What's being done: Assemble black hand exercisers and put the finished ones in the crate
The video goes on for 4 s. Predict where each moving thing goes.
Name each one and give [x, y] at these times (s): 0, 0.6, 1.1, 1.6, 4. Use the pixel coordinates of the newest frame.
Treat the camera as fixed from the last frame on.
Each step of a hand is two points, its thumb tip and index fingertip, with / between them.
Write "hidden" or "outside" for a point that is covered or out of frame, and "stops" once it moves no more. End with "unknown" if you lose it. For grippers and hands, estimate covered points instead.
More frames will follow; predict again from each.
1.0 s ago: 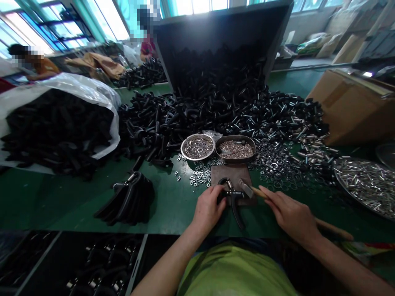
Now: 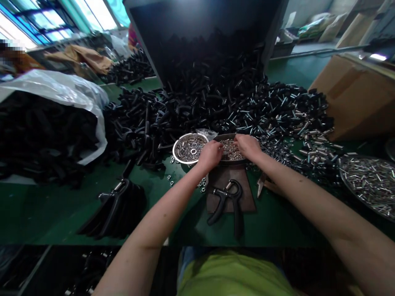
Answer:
black hand exerciser: [228, 202] [227, 203] [227, 201] [229, 202] [127, 193]
left hand: [222, 150]/[223, 148] [225, 150]/[224, 145] [223, 146]/[223, 147] [228, 196]/[227, 195] [111, 204]/[108, 205]
right hand: [234, 142]/[235, 143] [233, 178]/[233, 180] [232, 179]/[232, 180] [243, 183]/[240, 176] unknown

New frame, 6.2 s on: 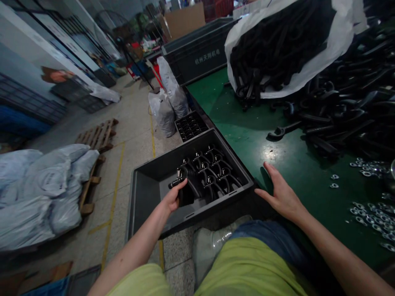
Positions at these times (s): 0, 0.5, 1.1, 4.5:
stack of black hand exercisers: [188, 186] [191, 199] [192, 199] [189, 171]
left hand: [189, 181]/[192, 185] [194, 191]/[197, 197] [195, 194]/[200, 199] [190, 166]/[195, 173]
right hand: [258, 188]/[266, 162] [258, 187]/[267, 163] [257, 187]/[264, 164] [284, 214]/[279, 200]

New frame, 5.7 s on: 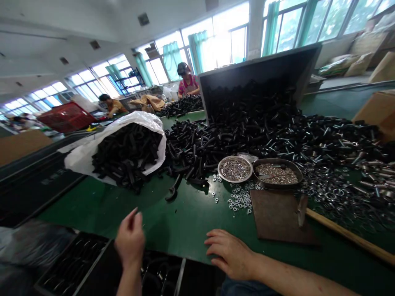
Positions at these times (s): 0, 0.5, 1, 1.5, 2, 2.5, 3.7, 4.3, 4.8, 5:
black plastic exerciser handle: hidden hidden [200, 186] [215, 202] [213, 197] [267, 241] [290, 249] [291, 246] [293, 253] [286, 242]
small steel coil spring: hidden hidden hidden [361, 172] [338, 192] [300, 235] [302, 226] [304, 228] [296, 229] [290, 220]
right hand: [214, 267]/[207, 259] [303, 211]/[292, 209] [361, 184]/[364, 185] [344, 174]/[351, 175] [339, 195]/[333, 182] [297, 238]/[293, 232] [299, 228]/[292, 221] [300, 231]/[294, 226] [316, 195]/[314, 198] [315, 192]/[314, 195]

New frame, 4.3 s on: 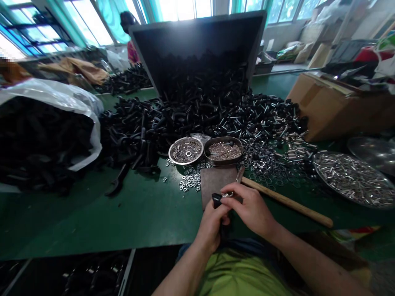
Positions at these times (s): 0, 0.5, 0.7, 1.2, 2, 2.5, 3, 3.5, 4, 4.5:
black plastic exerciser handle: [218, 212] [217, 217] [215, 209] [222, 209] [207, 206] [205, 204] [201, 202] [198, 199] [205, 190] [211, 192]
small steel coil spring: [227, 196] [224, 197] [221, 191] [220, 187] [208, 185] [199, 183] [193, 184] [193, 182] [209, 177] [217, 180]
adjusting screw with black knob: hidden hidden hidden hidden [228, 177] [211, 196] [210, 195] [207, 195] [211, 192] [214, 196]
left hand: [232, 202]/[229, 203] [226, 208]/[223, 215] [223, 200]/[225, 204] [220, 191]/[229, 202] [203, 187]/[205, 195] [205, 190]/[206, 193] [200, 189]/[203, 189] [199, 189]/[202, 187] [216, 195]/[202, 183] [219, 204]/[210, 184]
right hand: [224, 199]/[220, 195] [249, 165]/[248, 168] [247, 163]/[247, 165] [222, 192]/[217, 190] [237, 176]/[230, 173] [213, 189]/[215, 199] [211, 196]/[208, 187] [207, 192]/[204, 188] [207, 181]/[211, 188] [189, 146]/[190, 142]

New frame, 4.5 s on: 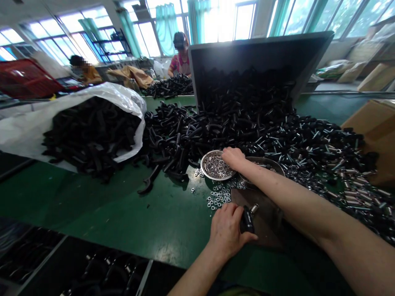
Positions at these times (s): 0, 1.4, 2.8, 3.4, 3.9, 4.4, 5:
wooden-handled hammer: [365, 276] [365, 276] [365, 276] [354, 266] [347, 260] [330, 258] [358, 261]
black plastic exerciser handle: [246, 221] [245, 222] [236, 224] [241, 219] [241, 219] [242, 221] [241, 214]
small steel coil spring: [254, 209] hidden [238, 196] [245, 203] [250, 208] [249, 205] [248, 202]
adjusting screw with black knob: [250, 229] hidden [228, 207] [238, 218] [245, 226] [247, 227] [248, 216]
left hand: [256, 240]/[246, 211] [253, 237]/[246, 214] [227, 202]/[240, 207] [254, 233]/[248, 205] [251, 236]/[241, 212] [252, 236]/[240, 213] [257, 224]/[237, 208]
right hand: [222, 160]/[223, 156] [247, 210]/[247, 214] [246, 210]/[247, 210] [252, 211]/[253, 213] [318, 243]/[319, 238] [293, 238]/[277, 218] [308, 236]/[301, 215]

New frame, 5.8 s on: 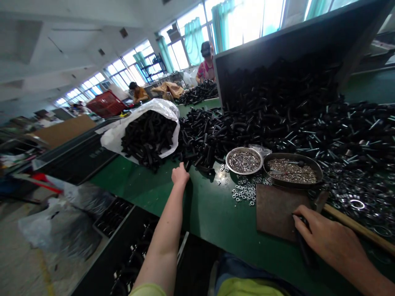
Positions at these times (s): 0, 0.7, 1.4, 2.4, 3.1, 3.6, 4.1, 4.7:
black plastic exerciser handle: [304, 240] [301, 239] [295, 235] [291, 245] [286, 244] stops
black hooked exerciser handle: [200, 181] [214, 190] [266, 217] [272, 222] [263, 226] stops
small steel coil spring: [283, 201] [292, 206] [286, 208] [283, 217] [279, 211] stops
adjusting screw with black knob: [295, 216] [319, 223] hidden hidden [298, 230] stops
left hand: [188, 172]/[185, 164] [222, 188]/[220, 182] [296, 236]/[279, 214] [296, 248]/[278, 206] [236, 157]/[236, 156] [242, 150]/[244, 152] [242, 152]/[243, 150] [244, 163]/[243, 162]
right hand: [297, 217]/[298, 219] [298, 215]/[291, 212] [296, 230]/[284, 222] [280, 219]/[285, 225] [250, 156]/[251, 151] [248, 158]/[249, 153] [256, 156]/[254, 155] [267, 161]/[268, 163]

